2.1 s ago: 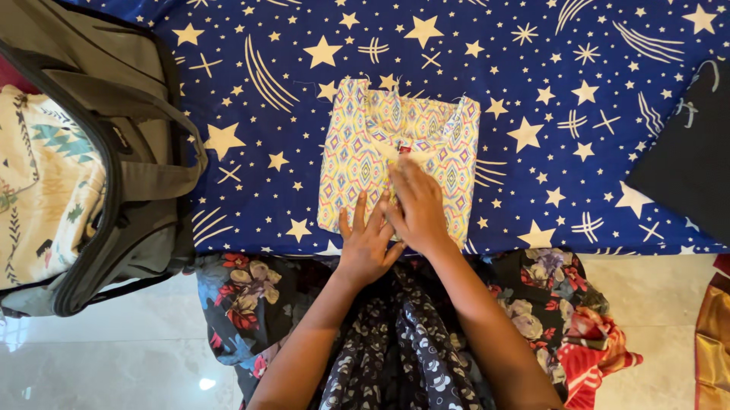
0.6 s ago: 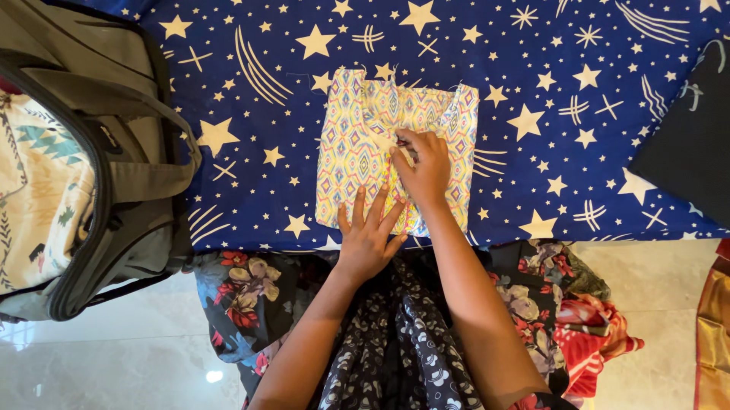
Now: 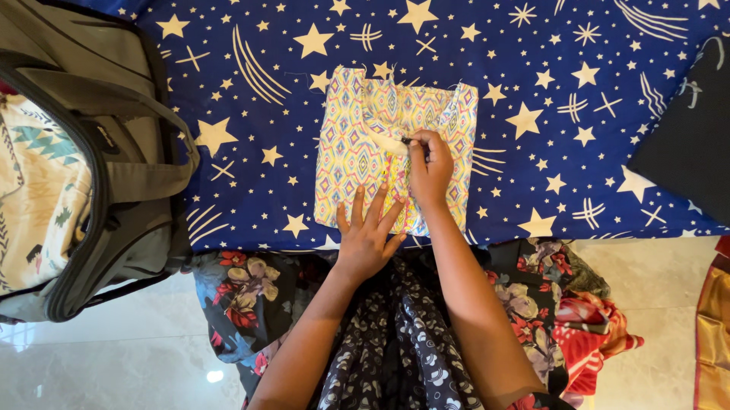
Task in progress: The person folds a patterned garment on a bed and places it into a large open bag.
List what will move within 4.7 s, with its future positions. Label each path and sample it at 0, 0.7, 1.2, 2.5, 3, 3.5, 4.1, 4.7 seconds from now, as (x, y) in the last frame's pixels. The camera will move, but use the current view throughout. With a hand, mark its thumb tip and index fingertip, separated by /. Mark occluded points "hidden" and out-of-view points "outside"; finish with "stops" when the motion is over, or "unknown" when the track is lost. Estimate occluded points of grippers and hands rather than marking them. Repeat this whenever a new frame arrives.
left hand: (403, 233)/(402, 201) (405, 233)/(402, 201) (404, 233)/(401, 202) (398, 172)/(395, 148) (399, 172)/(393, 146) (399, 172)/(385, 139) stops
right hand: (414, 141)/(413, 139) (400, 146)/(408, 132) (406, 142)/(407, 142) (405, 157)/(408, 156) (408, 155)/(410, 153) (407, 154)/(397, 144) (408, 152)/(405, 157) (413, 153)/(410, 152)

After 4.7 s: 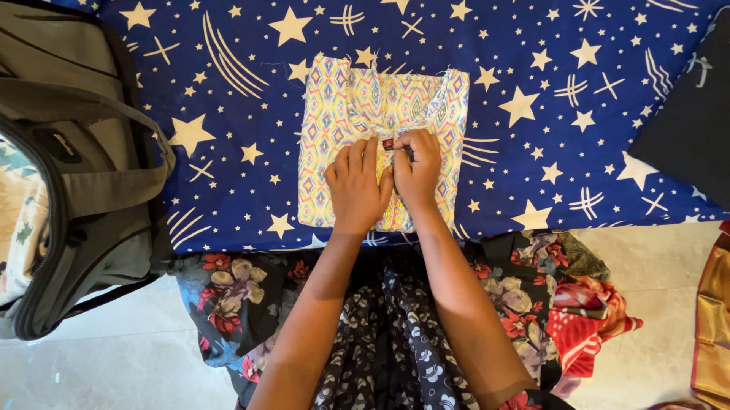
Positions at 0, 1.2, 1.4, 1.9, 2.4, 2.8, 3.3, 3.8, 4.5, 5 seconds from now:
left hand: (388, 170)/(372, 135) (387, 171)/(373, 139) (387, 170)/(372, 138) (385, 167)/(372, 135) (388, 166)/(382, 133) (390, 170)/(381, 135) (298, 207)/(277, 190) (301, 211)/(298, 206) (323, 214)/(309, 199) (300, 207)/(307, 204)
right hand: (402, 148)/(398, 148) (395, 139)/(388, 125) (395, 143)/(389, 121) (393, 133)/(386, 125) (378, 204)/(397, 169) (430, 205)/(447, 175) (449, 201)/(465, 176) (459, 199)/(472, 180) (453, 222)/(468, 201) (451, 234)/(455, 225)

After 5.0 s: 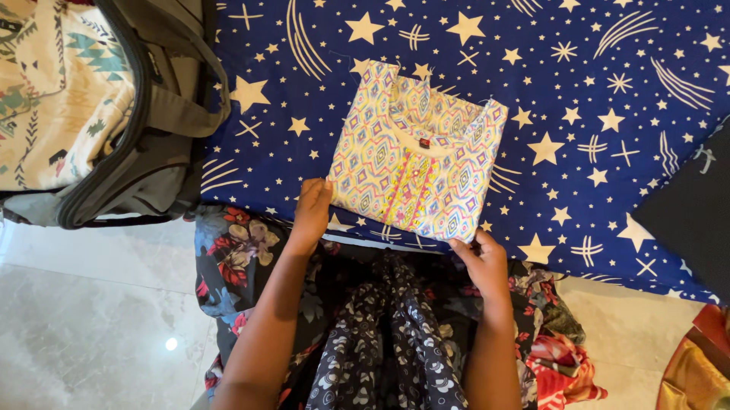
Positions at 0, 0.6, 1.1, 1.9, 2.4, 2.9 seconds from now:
folded white and yellow patterned garment: (415, 156) (416, 157) (429, 152) (231, 67) (64, 90) (21, 101)
left hand: (327, 185)/(332, 186) (346, 191)/(328, 174) (366, 164)/(340, 141) (91, 111)/(56, 50) outside (94, 115)/outside
right hand: (452, 242)/(456, 236) (460, 236)/(462, 237) (486, 188)/(498, 180) (287, 126)/(297, 72) (154, 132)/(167, 74) (122, 141)/(104, 59)

